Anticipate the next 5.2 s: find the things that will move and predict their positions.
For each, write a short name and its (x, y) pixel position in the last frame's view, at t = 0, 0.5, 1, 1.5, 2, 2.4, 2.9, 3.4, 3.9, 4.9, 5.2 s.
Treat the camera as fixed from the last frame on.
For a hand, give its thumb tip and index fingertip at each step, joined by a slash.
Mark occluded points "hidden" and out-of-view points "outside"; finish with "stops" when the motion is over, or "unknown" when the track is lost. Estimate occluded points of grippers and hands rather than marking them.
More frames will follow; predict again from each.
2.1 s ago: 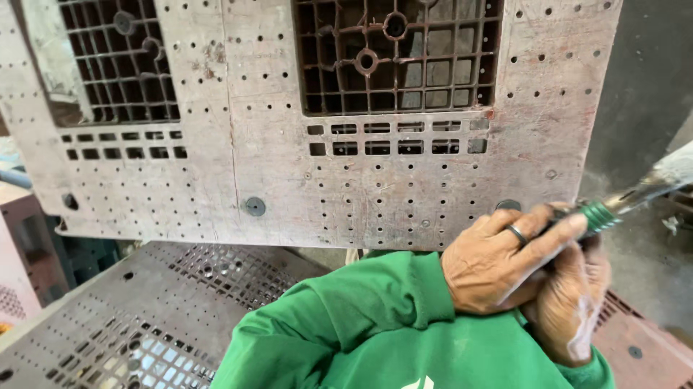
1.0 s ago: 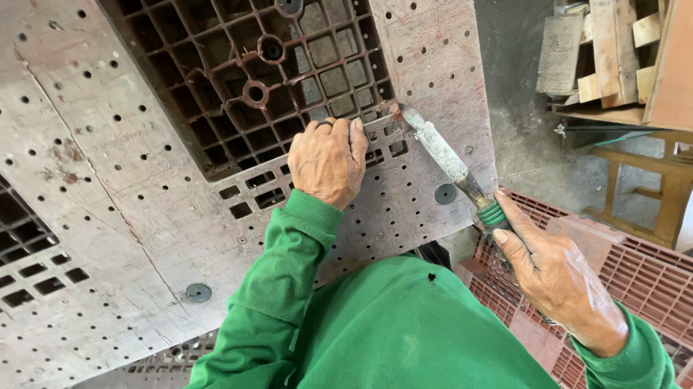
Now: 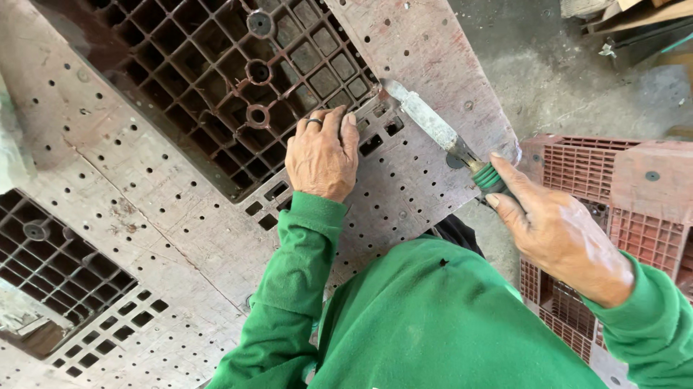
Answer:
soldering iron with green and black handle: (468, 158) (491, 192) (465, 203) (453, 199) (449, 195) (448, 194) (452, 191) (444, 200) (449, 196) (482, 190) (473, 189)
left hand: (354, 117)/(343, 109) (382, 128)/(349, 131) (376, 130)/(346, 136) (368, 129)/(347, 113) (330, 124)/(331, 101) (346, 160)/(344, 132) (375, 187)/(365, 156) (373, 176)/(338, 135) stops
right hand: (498, 206)/(499, 162) (496, 259)/(498, 219) (477, 258)/(485, 222) (476, 245)/(463, 215) (473, 238)/(455, 217) (473, 238)/(455, 232) (476, 235)/(459, 229) (472, 239)/(452, 233) (478, 236)/(458, 222) (508, 259)/(508, 199) (517, 253)/(499, 199)

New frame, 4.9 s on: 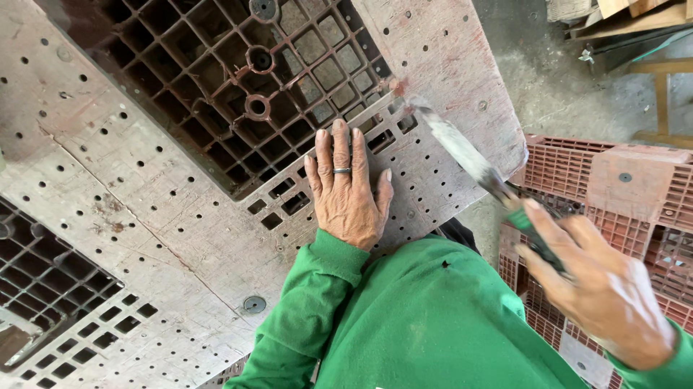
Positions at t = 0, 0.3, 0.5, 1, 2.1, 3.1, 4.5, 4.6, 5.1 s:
soldering iron with green and black handle: (500, 190) (491, 189) (492, 172) (506, 157) (466, 192) (469, 186) (482, 181) (489, 171) (485, 110)
left hand: (386, 174)/(354, 129) (386, 171)/(353, 127) (385, 172)/(352, 128) (387, 172)/(354, 128) (366, 127)/(342, 104) stops
right hand: (526, 261)/(529, 201) (535, 255)/(520, 201) (549, 230)/(518, 182) (570, 211)/(527, 162) (502, 237)/(487, 205) (503, 232)/(489, 197) (506, 249)/(511, 188) (524, 242)/(513, 185) (576, 152)/(516, 129)

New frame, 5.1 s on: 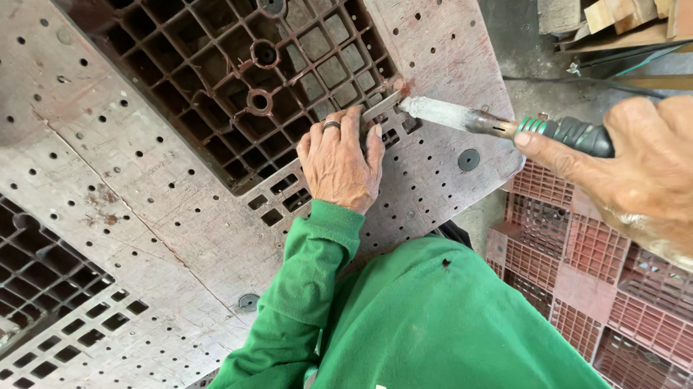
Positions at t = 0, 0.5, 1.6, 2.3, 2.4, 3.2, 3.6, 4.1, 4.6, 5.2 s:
soldering iron with green and black handle: (496, 125) (532, 118) (489, 166) (520, 159) (510, 160) (465, 186) (398, 231) (376, 246) (383, 252) (349, 264)
left hand: (377, 132)/(354, 108) (378, 130)/(354, 106) (384, 131)/(361, 107) (384, 129)/(367, 109) (381, 129)/(365, 110) (354, 259)/(346, 248) (294, 279)/(279, 267) (285, 266)/(264, 251) (211, 155)/(200, 151) (224, 129)/(213, 125)
right hand: (582, 172)/(526, 146) (591, 150)/(577, 127) (516, 220)/(518, 171) (565, 219)/(555, 164) (562, 207)/(537, 170) (483, 261)/(465, 218) (415, 297)/(406, 256) (384, 309)/(379, 271) (398, 308)/(404, 268) (374, 312)/(372, 271)

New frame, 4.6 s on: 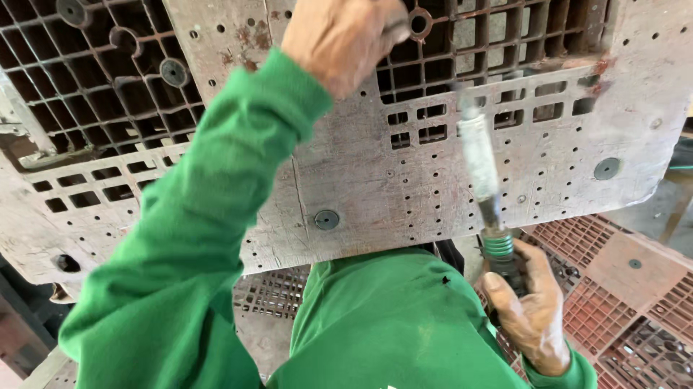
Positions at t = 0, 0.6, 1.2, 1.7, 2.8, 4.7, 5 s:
soldering iron with green and black handle: (491, 214) (447, 212) (446, 205) (428, 203) (369, 211) (398, 210) (397, 205)
left hand: (400, 28)/(387, 22) (417, 15)/(404, 8) (417, 10)/(407, 2) outside outside outside (385, 17)/(367, 9)
right hand: (486, 273)/(503, 239) (450, 270)/(474, 226) (450, 267)/(475, 217) (439, 261)/(457, 211) (362, 264)/(388, 229) (407, 261)/(421, 213) (407, 259)/(421, 210)

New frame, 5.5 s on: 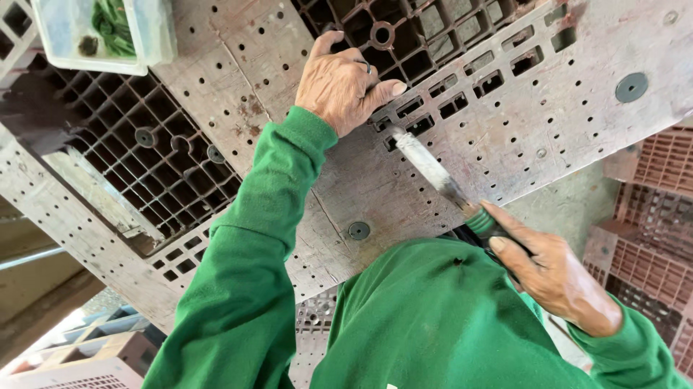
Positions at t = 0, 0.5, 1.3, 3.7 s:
soldering iron with green and black handle: (460, 200) (456, 207) (448, 211) (431, 225)
left hand: (401, 84)/(363, 97) (398, 79)/(359, 104) (384, 64)/(370, 59) unknown
right hand: (491, 242)/(485, 205) (489, 247)/(481, 212) (467, 271)/(468, 218) (461, 271)/(455, 236)

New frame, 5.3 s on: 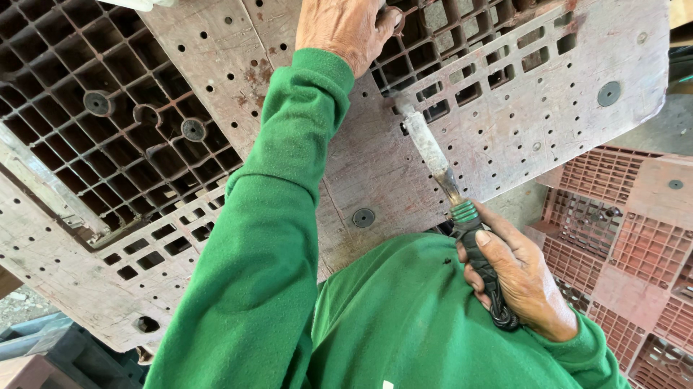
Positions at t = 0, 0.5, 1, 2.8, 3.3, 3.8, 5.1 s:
soldering iron with green and black handle: (452, 190) (447, 188) (468, 180) (461, 192) (464, 189) (482, 225) (442, 208)
right hand: (483, 235)/(472, 204) (484, 232)/(465, 204) (492, 249)/(498, 188) (491, 241)/(487, 197) (491, 254)/(498, 197) (473, 296)/(482, 252) (462, 254)/(470, 224)

